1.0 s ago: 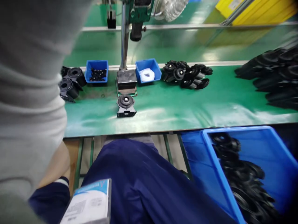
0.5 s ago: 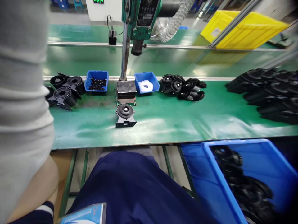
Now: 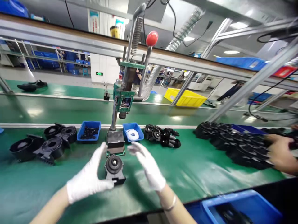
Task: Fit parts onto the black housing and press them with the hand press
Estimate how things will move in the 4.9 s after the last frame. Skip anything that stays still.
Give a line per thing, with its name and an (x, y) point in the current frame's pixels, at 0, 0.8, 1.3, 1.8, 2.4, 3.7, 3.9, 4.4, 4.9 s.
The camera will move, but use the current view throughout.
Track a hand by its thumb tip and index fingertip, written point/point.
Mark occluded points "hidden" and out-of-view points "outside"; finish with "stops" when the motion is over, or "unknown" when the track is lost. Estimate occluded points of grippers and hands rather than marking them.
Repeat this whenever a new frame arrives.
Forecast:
black housing with round hub: (115, 170) (121, 168) (129, 161) (139, 162) (130, 167) (125, 168) stops
left hand: (111, 179)/(104, 142) (121, 171)/(114, 153) unknown
right hand: (139, 151)/(134, 142) (112, 177)/(120, 157) (124, 166)/(135, 154) (135, 174)/(133, 162) (128, 178)/(124, 166) (139, 157)/(135, 151) (150, 152)/(143, 162) (138, 132)/(135, 130) (137, 131)/(137, 132)

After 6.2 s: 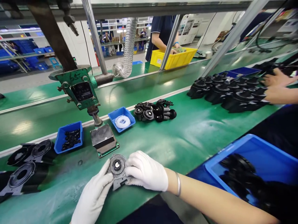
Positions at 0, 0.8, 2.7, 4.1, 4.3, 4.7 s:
black housing with round hub: (118, 170) (118, 165) (116, 168) (113, 168) (109, 175) (107, 174)
black cover with tube socket: hidden hidden (152, 160) (124, 154) (112, 161) (110, 161)
left hand: (108, 183)/(113, 178) (124, 172)/(104, 147) (122, 170)/(104, 149) (114, 184)/(104, 154) (115, 185)/(104, 153) (115, 185)/(98, 149)
right hand: (128, 185)/(123, 168) (132, 150)/(123, 151) (159, 168)/(150, 155) (120, 154)/(126, 144) (107, 165)/(110, 150) (106, 167)/(107, 151)

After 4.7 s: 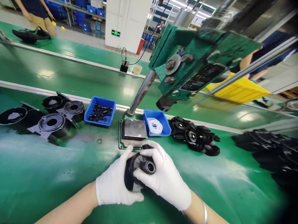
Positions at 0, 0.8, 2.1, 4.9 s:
black housing with round hub: (134, 177) (133, 177) (149, 135) (150, 184)
black cover with tube socket: (143, 167) (142, 166) (156, 120) (156, 175)
left hand: (138, 195)/(131, 143) (139, 197)/(131, 143) (159, 143)/(148, 110) (139, 182)/(146, 157)

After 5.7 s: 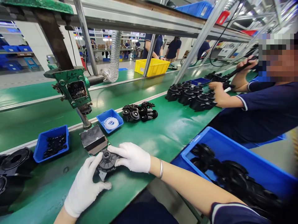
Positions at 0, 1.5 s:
left hand: (106, 180)/(101, 153) (102, 172)/(101, 152)
right hand: (115, 165)/(107, 149) (123, 166)/(108, 142)

